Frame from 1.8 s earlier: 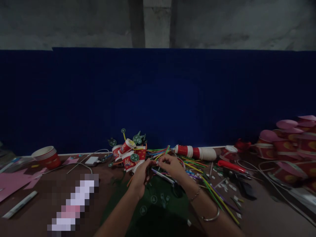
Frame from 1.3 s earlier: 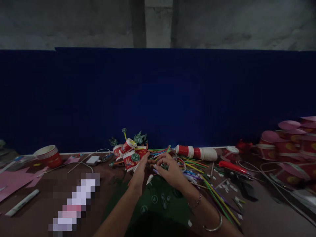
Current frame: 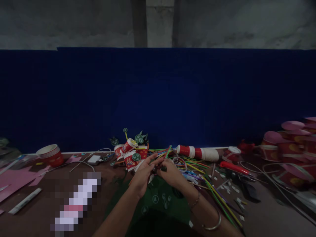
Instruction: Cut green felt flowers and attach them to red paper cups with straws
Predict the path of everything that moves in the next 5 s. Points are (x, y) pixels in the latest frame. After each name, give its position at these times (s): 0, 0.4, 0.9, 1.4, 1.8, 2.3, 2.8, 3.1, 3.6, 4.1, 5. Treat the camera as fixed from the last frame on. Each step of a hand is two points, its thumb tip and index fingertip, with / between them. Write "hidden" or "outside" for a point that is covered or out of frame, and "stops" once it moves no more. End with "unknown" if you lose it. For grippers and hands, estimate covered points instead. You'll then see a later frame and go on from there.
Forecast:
red paper cup with orange straw and green flower: (150, 175) (150, 175) (150, 175) (149, 172) (147, 170) (148, 172) (148, 171) (149, 171) (148, 170) (149, 171) (142, 168)
left hand: (157, 162)/(157, 154) (156, 162)/(157, 153) (157, 161)/(156, 152) (156, 163)/(156, 166) (153, 162)/(153, 165) (155, 163)/(155, 166) (156, 164)/(156, 167) stops
right hand: (157, 170)/(157, 171) (157, 170)/(155, 169) (156, 168)/(156, 170) (159, 165)/(158, 167) (160, 164)/(159, 166) (160, 164)/(159, 169) stops

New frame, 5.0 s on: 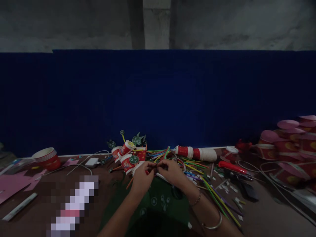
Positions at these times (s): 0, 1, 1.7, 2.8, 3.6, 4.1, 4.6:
red paper cup with orange straw and green flower: (140, 170) (143, 175) (163, 199) (163, 199) (154, 188) (145, 183) (146, 183)
left hand: (154, 169)/(156, 167) (150, 179)/(154, 167) (164, 195)/(171, 185) (164, 195)/(171, 186) (155, 182)/(159, 174) (143, 169)/(144, 163) (148, 167)/(149, 163)
right hand: (160, 168)/(156, 168) (167, 156)/(166, 158) (167, 157)/(167, 158) (165, 162)/(165, 157) (167, 157)/(165, 154) (167, 193)/(163, 196) unknown

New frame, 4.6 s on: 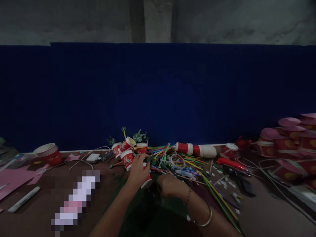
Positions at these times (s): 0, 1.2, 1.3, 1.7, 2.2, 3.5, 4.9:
red paper cup with orange straw and green flower: (146, 178) (139, 170) (139, 170) (140, 171) (139, 171) (147, 178) (147, 179)
left hand: (148, 163)/(150, 159) (156, 164)/(158, 161) (157, 164)/(159, 158) (160, 168)/(162, 158) (157, 166)/(158, 156) (148, 156)/(151, 156) (146, 155)/(152, 151)

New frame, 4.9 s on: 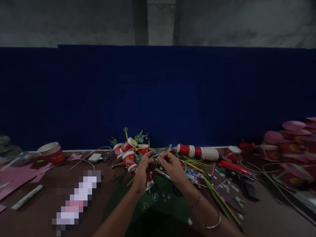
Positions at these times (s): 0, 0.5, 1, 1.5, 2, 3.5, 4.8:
red paper cup with orange straw and green flower: (149, 180) (149, 175) (142, 172) (141, 172) (149, 180) stops
left hand: (148, 156)/(154, 152) (152, 158)/(159, 156) (154, 159)/(159, 157) (154, 160)/(159, 158) (151, 159)/(154, 151) (154, 159)/(152, 164) (154, 159)/(153, 164)

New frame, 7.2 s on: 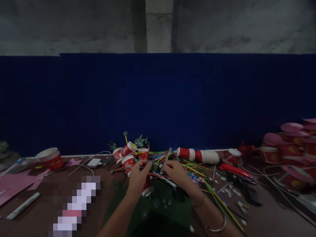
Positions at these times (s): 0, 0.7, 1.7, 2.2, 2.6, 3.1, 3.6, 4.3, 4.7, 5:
red paper cup with orange straw and green flower: (147, 186) (147, 186) (147, 185) (163, 196) (166, 199) (166, 200) (166, 199) (162, 195) (153, 189) (147, 184)
left hand: (151, 162)/(151, 166) (156, 167)/(155, 170) (143, 177)/(147, 168) (162, 183)/(168, 178) (166, 187)/(172, 184) (165, 188)/(171, 186) (165, 188)/(171, 186) (161, 185)/(168, 181) (152, 176)/(157, 171) (146, 173)/(149, 168)
right hand: (164, 167)/(165, 173) (165, 170)/(160, 167) (166, 169)/(162, 168) (170, 157)/(169, 156) (168, 158)/(168, 157) (167, 158)/(167, 159) (165, 160)/(166, 158) (167, 160)/(165, 153) (168, 165)/(164, 158) (172, 190)/(169, 188)

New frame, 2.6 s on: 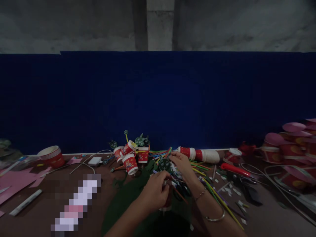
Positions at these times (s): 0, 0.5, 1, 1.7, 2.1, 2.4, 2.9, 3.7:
red paper cup with orange straw and green flower: (166, 197) (167, 198) (167, 197) (163, 193) (153, 187) (148, 182) (149, 178) (161, 171)
left hand: (166, 186)/(172, 182) (166, 186)/(172, 184) (166, 186)/(172, 184) (162, 183)/(169, 179) (152, 174)/(157, 169) (146, 171)/(149, 166) (148, 171)/(151, 163) (145, 158)/(144, 158)
right hand: (169, 156)/(168, 156) (168, 157)/(167, 157) (166, 158)/(167, 157) (167, 159)/(165, 152) (168, 164)/(164, 156) (172, 188)/(169, 186) (163, 188)/(167, 182) (168, 159)/(170, 160)

